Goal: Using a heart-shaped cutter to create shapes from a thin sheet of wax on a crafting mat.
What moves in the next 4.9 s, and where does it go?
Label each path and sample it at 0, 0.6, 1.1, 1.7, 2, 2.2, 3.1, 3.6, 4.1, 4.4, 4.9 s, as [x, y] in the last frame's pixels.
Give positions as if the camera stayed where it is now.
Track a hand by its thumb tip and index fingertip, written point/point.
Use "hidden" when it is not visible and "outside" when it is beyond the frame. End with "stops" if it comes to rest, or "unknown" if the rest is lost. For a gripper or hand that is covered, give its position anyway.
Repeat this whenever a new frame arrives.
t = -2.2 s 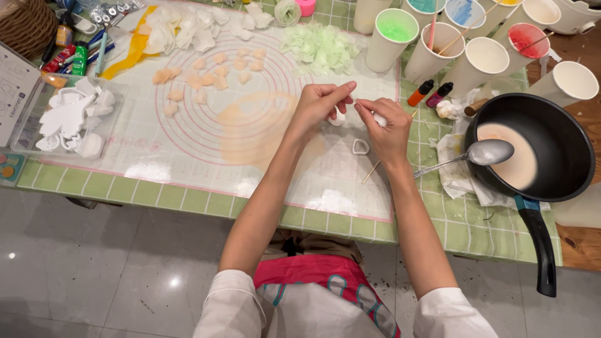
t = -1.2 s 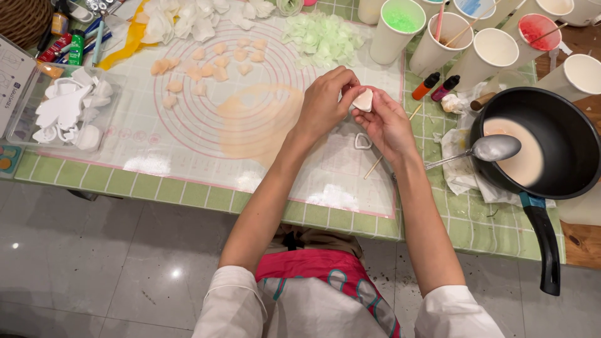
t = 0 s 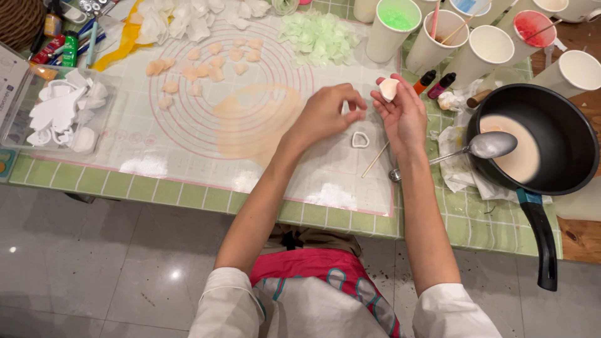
white petal mold, concave half: [388, 90] [381, 92] [363, 93] [368, 96] [372, 94] [373, 94] [372, 92] [374, 88] [369, 95] [371, 91] [365, 96]
white petal mold, convex half: [346, 109] [351, 90] [362, 86] [366, 90] [371, 88] [373, 89] [373, 84] [377, 79] [366, 90] [371, 83] [361, 91]
left hand: [363, 118]/[362, 108] [354, 106]/[363, 67] [371, 96]/[357, 80] [375, 105]/[360, 75] [377, 102]/[376, 74] [378, 100]/[378, 86] [376, 93]/[377, 75] [370, 89]/[379, 64] [362, 85]/[367, 89] [364, 84]/[376, 77] [366, 89]/[369, 89]
right hand: [402, 85]/[392, 75] [400, 86]/[383, 78] [380, 88]/[367, 75] [382, 91]/[366, 77] [385, 93]/[372, 77] [384, 94]/[376, 82] [406, 89]/[410, 57] [371, 96]/[374, 78] [363, 103]/[366, 86] [366, 98]/[368, 80] [366, 104]/[366, 86]

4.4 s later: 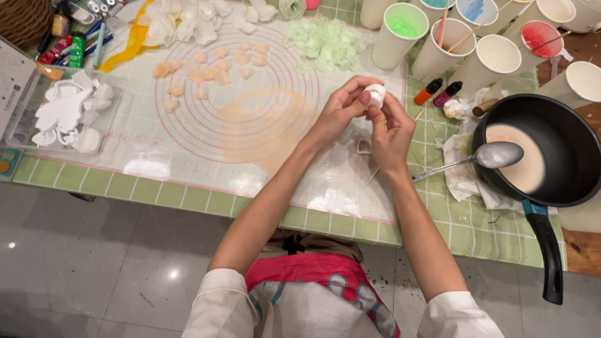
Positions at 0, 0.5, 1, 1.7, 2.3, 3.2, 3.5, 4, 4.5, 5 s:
white petal mold, concave half: [375, 99] [368, 104] [375, 97] [374, 96] [371, 103] [376, 98] [378, 98] [384, 97] [382, 98] [383, 120]
white petal mold, convex half: [375, 91] [365, 99] [375, 88] [374, 90] [370, 98] [371, 93] [354, 87] [361, 124] stops
thin peach wax petal: hidden hidden hidden hidden hidden hidden [376, 97] [384, 95] [375, 96] [358, 94]
left hand: [368, 92]/[380, 85] [369, 97]/[373, 97] [377, 101]/[381, 69] [375, 101]/[378, 85] [378, 108]/[372, 100] [370, 90]/[367, 89] [351, 80]/[349, 79] [358, 105]/[358, 100] [367, 94]/[366, 89] [354, 90]/[350, 91]
right hand: [369, 106]/[372, 88] [369, 112]/[369, 94] [377, 104]/[372, 94] [379, 100]/[383, 77] [384, 102]/[369, 93] [377, 101]/[374, 82] [386, 99]/[382, 81] [398, 97]/[381, 88] [387, 98]/[381, 89] [360, 111]/[371, 95]

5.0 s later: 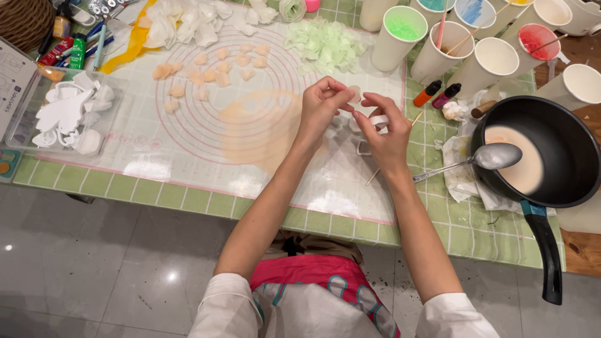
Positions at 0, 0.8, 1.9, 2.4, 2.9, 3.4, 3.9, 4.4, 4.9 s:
white heart-shaped cutter: [364, 148] [364, 148] [364, 148] [364, 148] [364, 148] [364, 148] [355, 131] [198, 116] [227, 111]
white petal mold, concave half: [378, 121] [383, 119] [394, 123] [389, 118] [401, 116] [412, 118] [406, 114] [359, 120] [264, 116]
thin peach wax petal: [354, 95] [360, 96] [361, 90] [176, 113] [181, 116] stops
left hand: [350, 91]/[345, 92] [355, 93]/[350, 95] [354, 85]/[353, 88] [175, 99]/[171, 102] [187, 103]/[180, 102] [369, 136]/[364, 137] [360, 147]/[362, 125] [206, 125]/[191, 107] [238, 119]/[221, 102]
right hand: [356, 112]/[366, 96] [363, 108]/[371, 97] [375, 109]/[379, 102] [378, 108]/[385, 94] [397, 102]/[398, 93] [431, 100]/[418, 99] [421, 94]/[410, 95] [349, 104]/[349, 96] [248, 119]/[238, 105]

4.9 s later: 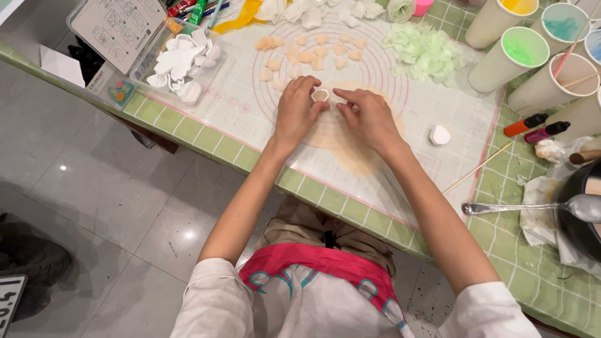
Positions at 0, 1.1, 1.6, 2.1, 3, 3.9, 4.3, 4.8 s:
white petal mold, concave half: [355, 108] hidden hidden hidden [397, 141] stops
left hand: [327, 105]/[318, 85] [326, 106]/[321, 95] [325, 104]/[319, 93] [333, 107]/[324, 93] [327, 102]/[323, 91] [316, 108]/[323, 98] [316, 105]/[320, 101] [316, 104]/[317, 100]
right hand: [339, 107]/[334, 91] [334, 105]/[337, 112] [330, 105]/[334, 107] [354, 109]/[351, 100] [376, 133]/[384, 118] [380, 132]/[382, 126] stops

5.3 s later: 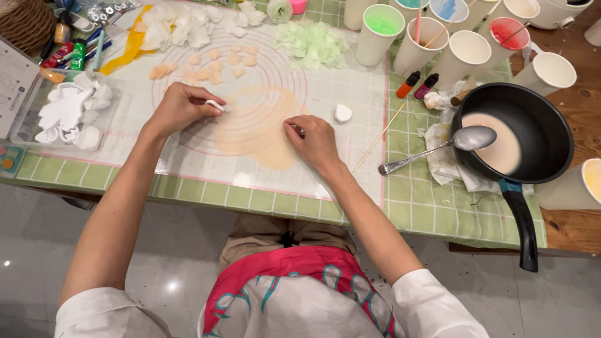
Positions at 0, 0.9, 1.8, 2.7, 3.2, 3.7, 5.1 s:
white heart-shaped cutter: [215, 106] [209, 105] [287, 113] [280, 107] [314, 160] stops
white petal mold, concave half: [300, 131] [296, 135] [312, 124] [311, 129] [330, 125] [325, 123] [445, 130]
thin peach wax petal: hidden [210, 107] [287, 114] [297, 107] [324, 92] [318, 99] [461, 92]
left hand: [219, 113]/[221, 105] [209, 116]/[214, 107] [288, 112]/[287, 107] [280, 102]/[283, 93] [304, 109]/[308, 102] [316, 104]/[313, 99] [393, 103]/[400, 98]
right hand: [288, 126]/[287, 123] [282, 131]/[282, 127] [292, 119]/[287, 102] [305, 111]/[299, 114] [331, 100]/[325, 98] [324, 103]/[319, 101] [471, 103]/[464, 97]

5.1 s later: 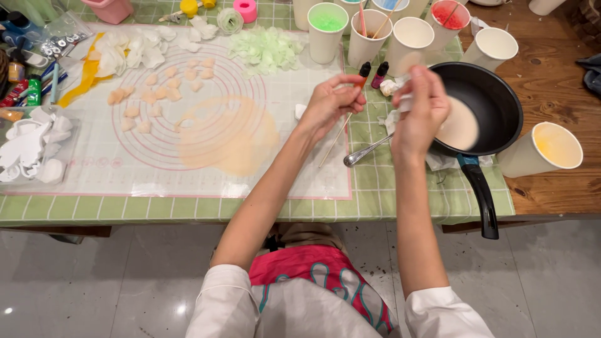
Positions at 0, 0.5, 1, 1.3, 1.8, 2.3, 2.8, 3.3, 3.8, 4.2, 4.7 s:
white petal mold, concave half: [405, 103] [348, 103] [315, 100] [312, 96] [302, 101] [304, 99] [306, 96] [331, 83] [317, 83] [313, 89] [312, 93]
white petal mold, convex half: [300, 112] [300, 112] [300, 112] [300, 112] [300, 112] [300, 112] [300, 112] [302, 112] [298, 83] [306, 85] [306, 90]
thin peach wax petal: [413, 64] [347, 66] [304, 69] [296, 69] [301, 100] [303, 98] [305, 93] [331, 82] [317, 82] hidden hidden
left hand: [355, 86]/[363, 81] [275, 52]/[322, 53] [292, 73]/[292, 60] [292, 72]/[291, 74] [295, 101]/[291, 103] [300, 95]/[294, 97] [305, 91]/[295, 89] [304, 124]/[310, 102] [296, 84]/[296, 78] [303, 85]/[298, 86] [308, 88]/[301, 89]
right hand: [423, 73]/[417, 69] [355, 75]/[348, 71] [312, 76]/[307, 75] [324, 78]/[309, 65] [313, 87]/[303, 91] [313, 88]/[305, 90] [314, 86]/[303, 84] [343, 81]/[334, 73] [329, 82]/[321, 69] [325, 82]/[314, 73] [325, 82]/[308, 78]

